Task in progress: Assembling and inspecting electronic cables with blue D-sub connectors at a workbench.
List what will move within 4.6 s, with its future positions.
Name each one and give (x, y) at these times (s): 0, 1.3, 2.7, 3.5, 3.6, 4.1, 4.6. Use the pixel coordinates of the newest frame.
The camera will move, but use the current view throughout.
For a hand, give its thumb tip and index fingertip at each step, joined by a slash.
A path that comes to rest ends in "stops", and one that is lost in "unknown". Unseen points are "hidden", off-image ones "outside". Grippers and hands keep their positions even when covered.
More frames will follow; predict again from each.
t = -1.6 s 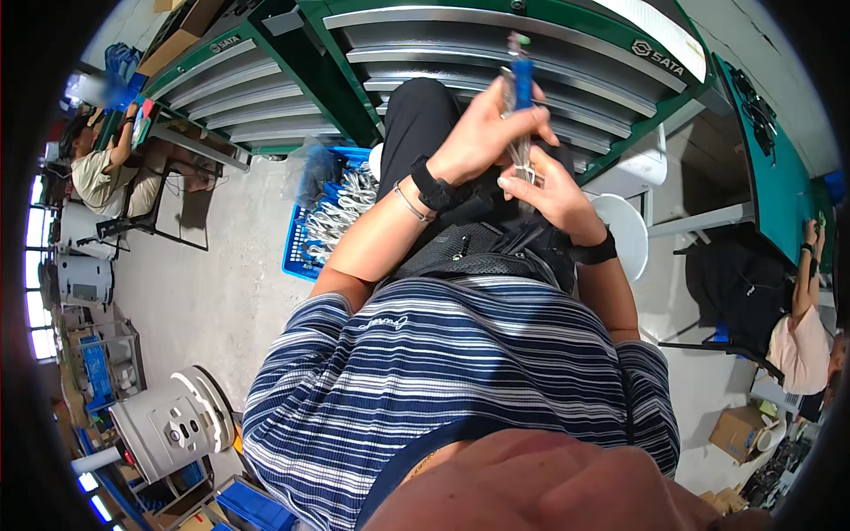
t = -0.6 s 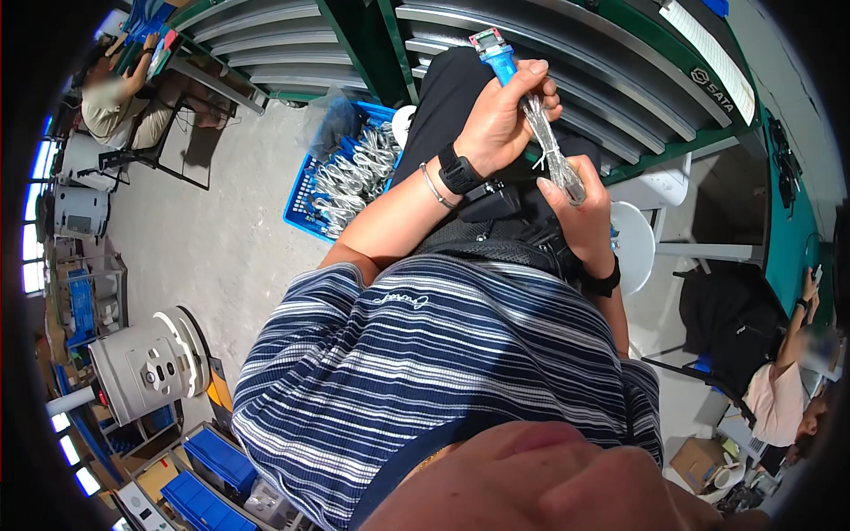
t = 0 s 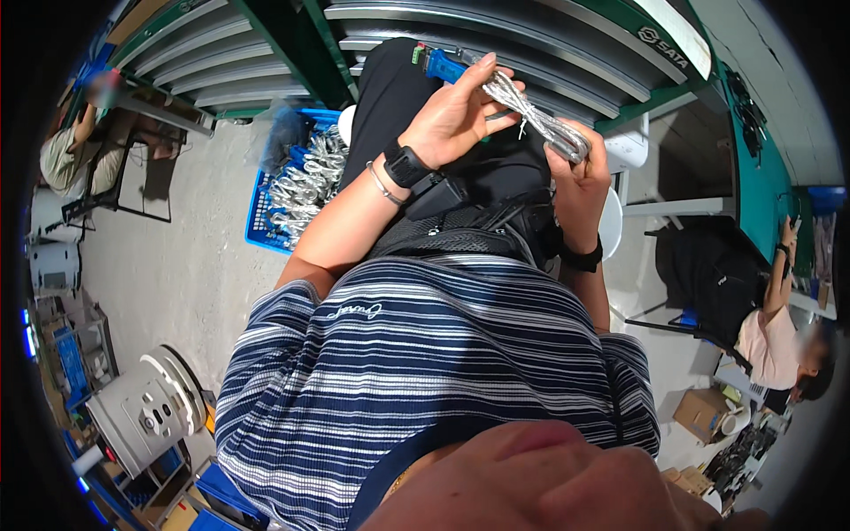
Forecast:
coiled silver cable with blue D-sub connector: (509, 97) (518, 46) (512, 36) (508, 45) (510, 45) outside (528, 31)
small red adapter board with green terminals: (421, 54) hidden hidden (414, 27) (419, 27) outside outside
left hand: (481, 57)/(511, 73) (505, 21)/(514, 32) (493, 6)/(508, 24) (462, 15)/(481, 37) (471, 11)/(490, 33) outside (554, 36)/(540, 22)
right hand: (547, 147)/(559, 121) (489, 126)/(480, 114) (441, 142)/(388, 114) (425, 143)/(380, 119) (419, 138)/(378, 112) (481, 131)/(482, 82) (472, 115)/(463, 94)

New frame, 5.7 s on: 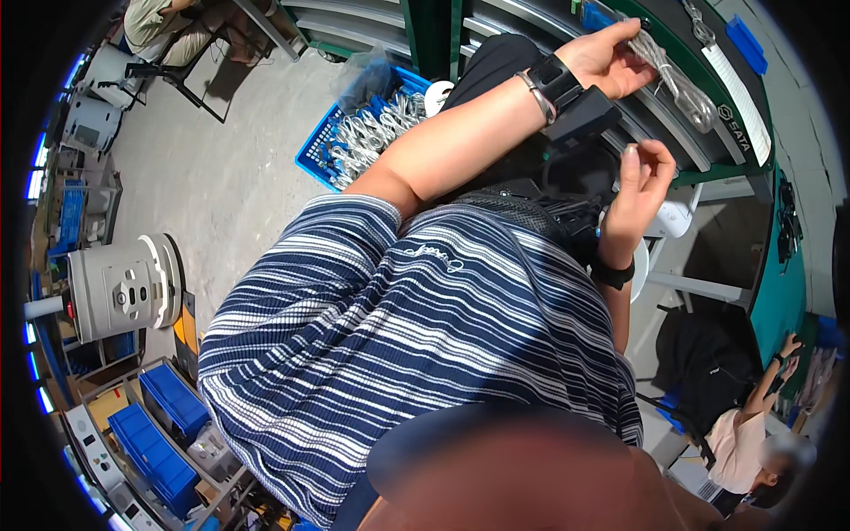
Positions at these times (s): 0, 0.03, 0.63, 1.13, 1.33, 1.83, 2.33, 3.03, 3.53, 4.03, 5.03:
coiled silver cable with blue D-sub connector: (648, 50) (647, 48) (647, 27) (656, 38) (655, 38) (646, 35) (637, 29) (661, 35) (666, 38) (681, 34) (669, 33)
left hand: (629, 23)/(643, 33) (628, 17)/(644, 27) outside/(634, 9) outside/(648, 24) outside/(641, 25) (644, 30)/(638, 8) outside/(622, 6) outside outside outside outside
right hand: (627, 148)/(640, 134) (620, 151)/(637, 139) (505, 170)/(499, 192) (513, 150)/(501, 185) (509, 151)/(498, 183) (508, 156)/(500, 186) (511, 152)/(504, 167) (511, 144)/(514, 153) (517, 148)/(519, 150) (520, 167)/(521, 124) (512, 176)/(515, 123)

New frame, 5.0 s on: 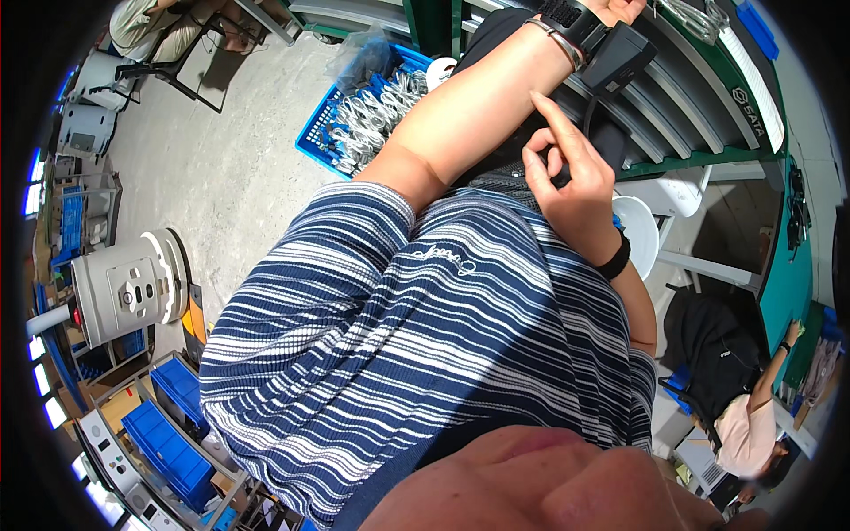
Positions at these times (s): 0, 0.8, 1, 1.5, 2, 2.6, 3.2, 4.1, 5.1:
coiled silver cable with blue D-sub connector: (684, 13) (676, 29) (718, 57) (717, 173) (721, 48) (702, 23) (684, 19) (726, 90) hidden
small red adapter board with green terminals: hidden hidden (744, 77) (760, 226) hidden hidden hidden hidden hidden
left hand: outside outside (724, 60)/(740, 41) (700, 164)/(723, 151) outside/(717, 1) outside outside (765, 117)/(747, 112) unknown
right hand: (527, 155)/(531, 99) (634, 138)/(652, 105) (689, 129)/(723, 117) (663, 134)/(679, 123) (669, 162)/(726, 150) (543, 153)/(556, 91) (552, 158)/(549, 129) (682, 85)/(673, 71) unknown

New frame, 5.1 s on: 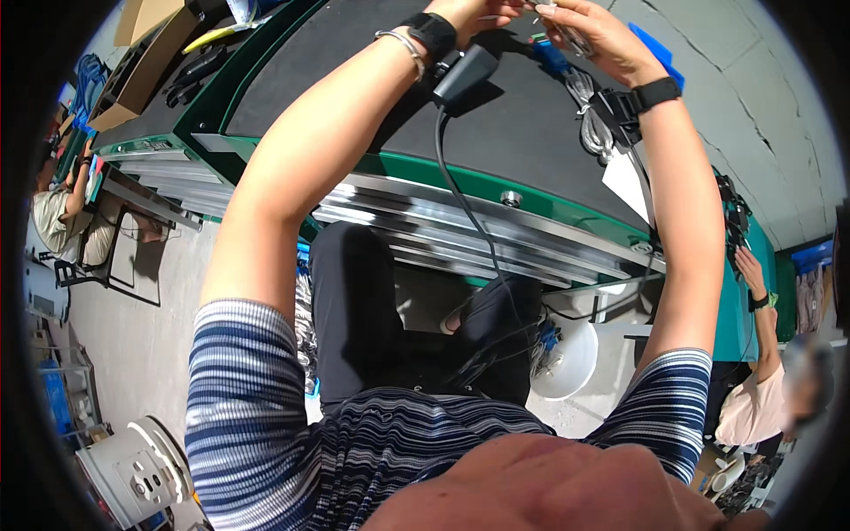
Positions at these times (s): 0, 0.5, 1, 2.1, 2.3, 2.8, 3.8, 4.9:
coiled silver cable with blue D-sub connector: (547, 13) (540, 29) (529, 37) (509, 25) (486, 14) (512, 21) (495, 44) (501, 60)
coiled silver cable with blue D-sub connector: (576, 88) (576, 88) (576, 88) (586, 79) (589, 70) hidden hidden (573, 34)
small red adapter board with green terminals: hidden hidden hidden hidden hidden (589, 26) (541, 49) (535, 65)
left hand: outside outside/(514, 32) (519, 1)/(521, 19) outside/(537, 4) outside/(519, 6) (522, 43)/(518, 23) (515, 67)/(509, 28) (515, 88)/(515, 64)
right hand: (537, 6)/(531, 12) (543, 25)/(530, 34) (548, 40)/(537, 23) (554, 63)/(552, 62) (594, 103)/(576, 79) (584, 10)/(560, 17) (531, 62)/(533, 40) (523, 80)/(530, 72)

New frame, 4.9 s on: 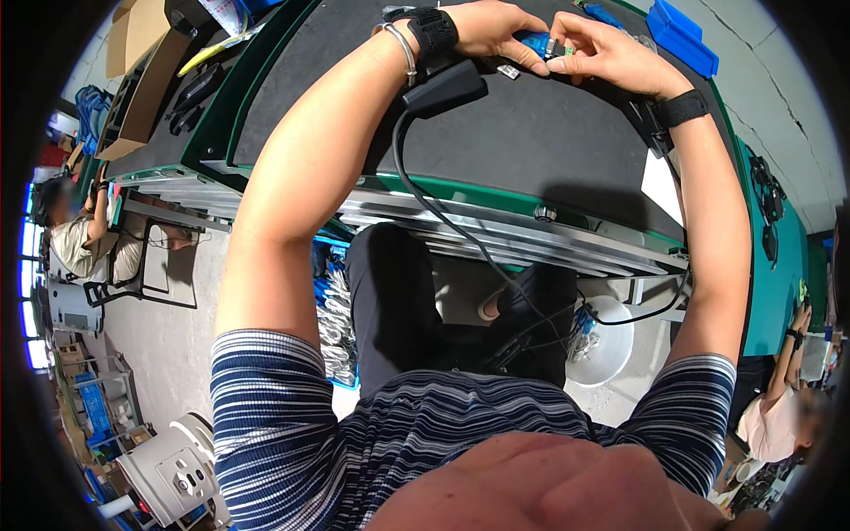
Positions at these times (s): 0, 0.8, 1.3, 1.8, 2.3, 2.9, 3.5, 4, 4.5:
coiled silver cable with blue D-sub connector: (523, 45) (516, 45) (518, 44) (519, 38) (517, 36) (521, 34) (513, 28) (519, 23) (524, 30)
small red adapter board with green terminals: (562, 50) (572, 57) (563, 56) (559, 49) (561, 45) (558, 39) (567, 34) (581, 34) (579, 42)
left hand: (541, 77)/(539, 48) (534, 76)/(525, 53) (534, 80)/(531, 42) (538, 67)/(526, 44) (535, 64)/(523, 41) (538, 61)/(526, 34) (536, 62)/(525, 8) (517, 30)/(505, 18) (523, 33)/(501, 26)
right hand: (550, 68)/(556, 58) (568, 76)/(557, 54) (560, 71)/(549, 51) (554, 64)/(548, 47) (552, 60)/(547, 43) (557, 49)/(552, 34) (561, 30)/(560, 40) (583, 15)/(569, 35) (579, 22)/(571, 47)

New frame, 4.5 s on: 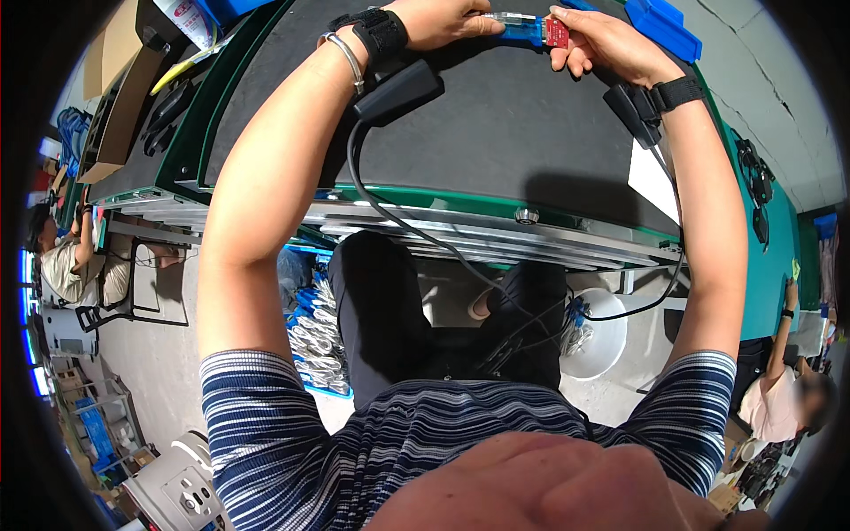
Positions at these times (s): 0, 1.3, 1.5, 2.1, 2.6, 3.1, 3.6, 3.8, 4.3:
left hand: (497, 27)/(474, 22) (510, 19)/(484, 8) (486, 31)/(471, 8) (490, 44)/(479, 13) (483, 39)/(487, 11) (483, 38)/(480, 11) (489, 37)/(488, 5) stops
right hand: (555, 13)/(548, 39) (560, 13)/(554, 37) (560, 8)/(551, 36) (555, 12)/(550, 37) (558, 7)/(550, 36) (547, 25)/(546, 42) (554, 14)/(548, 37) (556, 12)/(544, 31) (546, 28)/(544, 41)

